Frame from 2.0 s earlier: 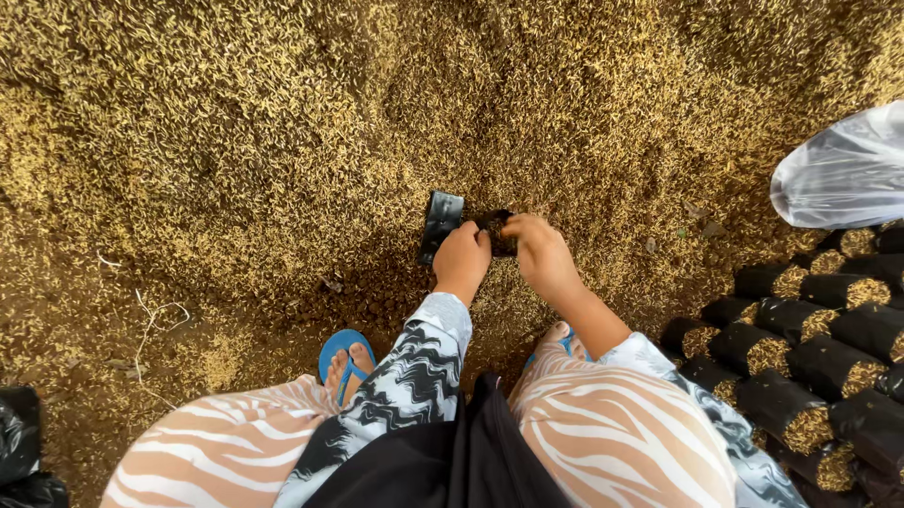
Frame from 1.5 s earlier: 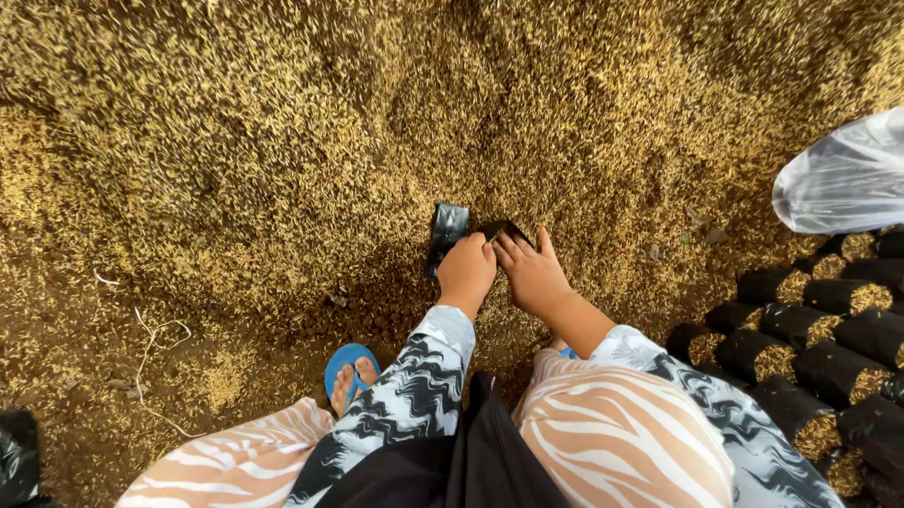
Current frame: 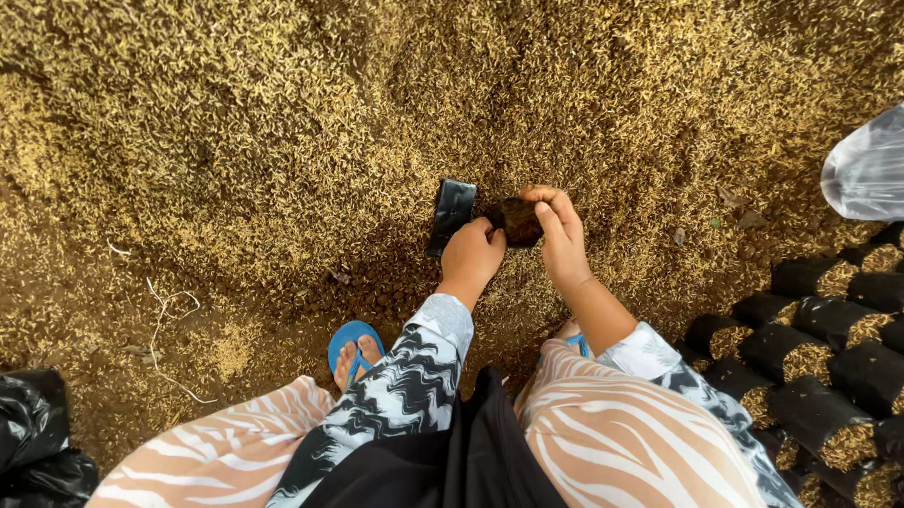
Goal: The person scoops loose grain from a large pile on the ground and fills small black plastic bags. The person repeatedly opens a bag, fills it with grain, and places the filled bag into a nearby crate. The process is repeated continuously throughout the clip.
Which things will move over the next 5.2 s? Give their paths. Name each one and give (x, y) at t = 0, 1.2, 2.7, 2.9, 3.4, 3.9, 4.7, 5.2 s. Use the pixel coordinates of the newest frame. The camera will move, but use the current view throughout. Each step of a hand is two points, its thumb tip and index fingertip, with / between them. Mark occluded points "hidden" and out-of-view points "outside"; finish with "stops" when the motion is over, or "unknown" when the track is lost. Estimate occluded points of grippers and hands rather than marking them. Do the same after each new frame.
left hand: (501, 233)/(492, 234) (506, 219)/(497, 210) (501, 237)/(489, 246) (500, 235)/(492, 245) (501, 239)/(493, 248) (505, 215)/(496, 205) (508, 240)/(479, 218) (498, 233)/(468, 224)
right hand: (540, 208)/(530, 201) (510, 230)/(536, 222) (523, 231)/(516, 205) (535, 239)/(519, 209) (530, 280)/(509, 235) (520, 209)/(524, 195) (518, 237)/(541, 221) (567, 228)/(586, 212)

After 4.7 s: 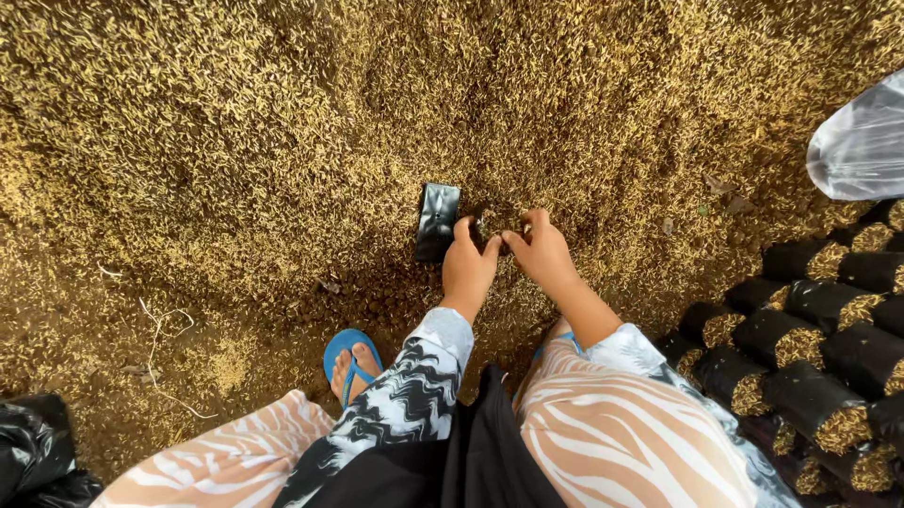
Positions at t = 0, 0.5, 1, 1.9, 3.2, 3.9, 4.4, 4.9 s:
left hand: (497, 237)/(467, 217) (486, 231)/(456, 223) (482, 236)/(470, 249) (482, 238)/(475, 243) (484, 237)/(470, 242) (478, 219)/(467, 229) (489, 233)/(475, 252) (484, 216)/(468, 222)
right hand: (507, 234)/(530, 216) (555, 222)/(573, 205) (552, 214)/(555, 203) (509, 271)/(492, 229) (513, 260)/(504, 226) (517, 234)/(501, 207) (513, 226)/(525, 214) (518, 253)/(497, 222)

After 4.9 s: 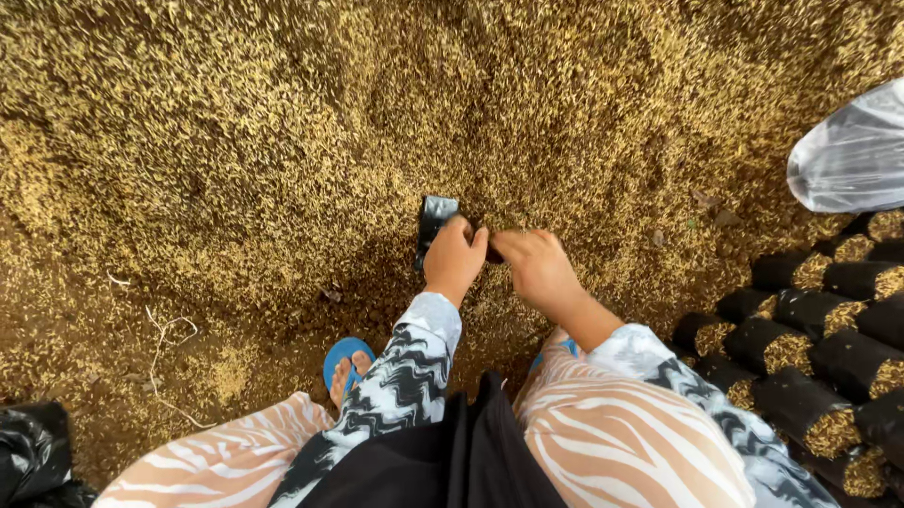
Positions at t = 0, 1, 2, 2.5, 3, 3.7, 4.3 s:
small black plastic bag with grain mix: (490, 244) (552, 252) outside outside stops
flat folded black plastic bags: (435, 226) (435, 226) (435, 226) (435, 226) (435, 226) (435, 226) (464, 216)
left hand: (483, 231)/(467, 237) (481, 219)/(486, 206) (544, 225)/(539, 216) (537, 239)/(531, 236) (501, 237)/(492, 225) (421, 237)/(396, 223) (441, 221)/(439, 221)
right hand: (516, 266)/(495, 236) (536, 266)/(544, 205) outside (710, 506)/outside (618, 222)/(628, 206) (634, 315)/(656, 288) (727, 415)/(796, 408)

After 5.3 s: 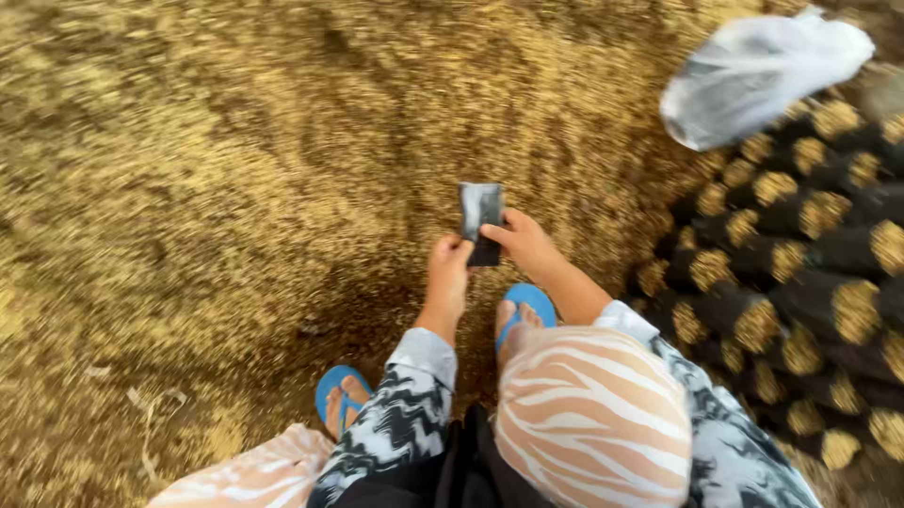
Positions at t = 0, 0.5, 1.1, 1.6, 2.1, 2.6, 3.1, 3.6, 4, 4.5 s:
flat folded black plastic bags: (482, 223) (457, 240) (474, 248) (472, 248) (467, 250) (467, 249) (477, 231) (467, 237) (466, 232) (467, 242)
left hand: (469, 236)/(468, 236) (446, 237)/(445, 228) (455, 245)/(459, 237) (455, 244)/(457, 235) (451, 246)/(454, 236) (451, 248)/(453, 239) (469, 231)/(471, 227) (461, 236)/(465, 237) (465, 236)/(470, 235) (457, 239)/(462, 240)
right hand: (484, 226)/(484, 221) (670, 334)/(698, 335) (716, 302)/(759, 325) (693, 299)/(734, 334) (696, 315)/(735, 332) (677, 318)/(703, 303) (493, 240)/(489, 222) (481, 234)/(481, 233) (474, 232)/(481, 234) (490, 225)/(486, 230)

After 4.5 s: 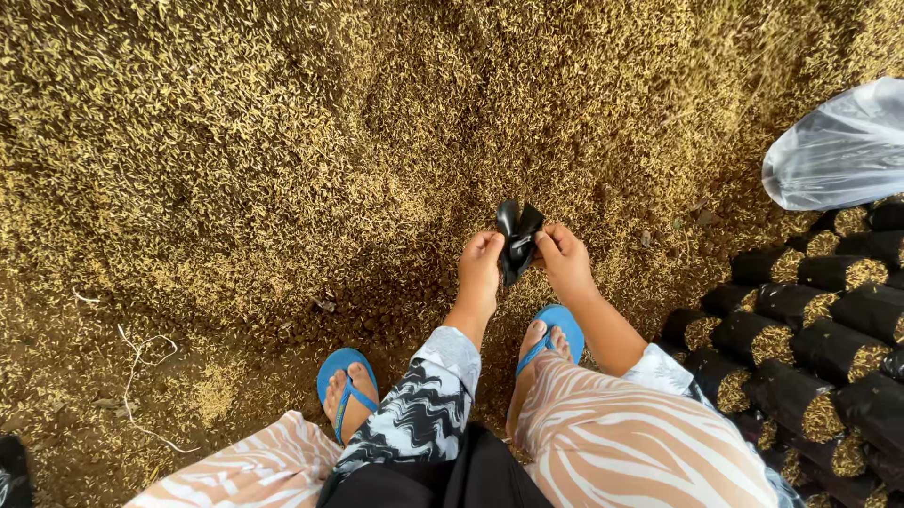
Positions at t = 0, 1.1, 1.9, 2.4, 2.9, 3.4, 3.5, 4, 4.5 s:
flat folded black plastic bags: (513, 246) (434, 238) stops
small black plastic bag: (525, 233) (524, 220) (535, 234) (537, 215) (523, 221) (526, 232) (534, 232) stops
left hand: (498, 236)/(503, 239) (505, 234)/(495, 238) (510, 242)/(504, 238) (520, 232)/(498, 215) (507, 234)/(497, 231) (499, 235)/(492, 225) (514, 237)/(503, 228) (511, 226)/(511, 220) (496, 229)/(495, 230)
right hand: (539, 232)/(533, 235) (545, 234)/(541, 237) (545, 230)/(547, 215) (569, 209)/(576, 203) (538, 230)/(553, 211) (557, 236)/(562, 220) (563, 233)/(565, 216) (547, 239)/(546, 230) (577, 222)/(577, 218)

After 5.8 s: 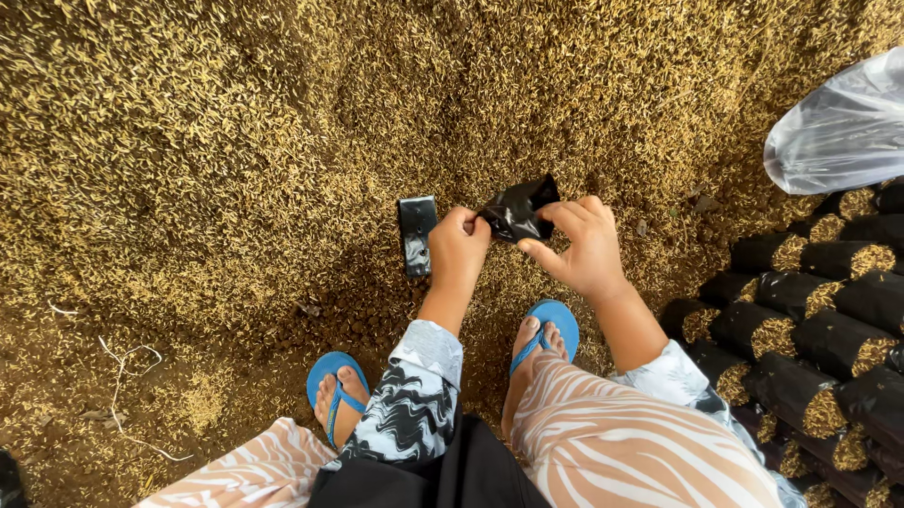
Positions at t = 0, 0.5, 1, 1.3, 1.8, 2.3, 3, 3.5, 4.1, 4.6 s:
small black plastic bag: (520, 210) (538, 224) (552, 229) (547, 213) (513, 243) (532, 236) (520, 233) (497, 252) stops
left hand: (483, 219)/(481, 224) (500, 222)/(491, 223) (514, 228)/(514, 216) (496, 228)/(502, 223) (490, 221)/(478, 229) (499, 226)/(491, 224) (522, 255)/(512, 224) (483, 238)/(478, 228) (488, 234)/(481, 226) (484, 231)/(481, 221)
right hand: (524, 245)/(549, 224) (542, 232)/(547, 236) (578, 199)/(551, 206) (539, 222)/(535, 221) (501, 281)/(494, 261) (564, 214)/(533, 214) (543, 198)/(495, 222) (563, 130)/(566, 120) (548, 161)/(553, 153) (501, 232)/(505, 214)

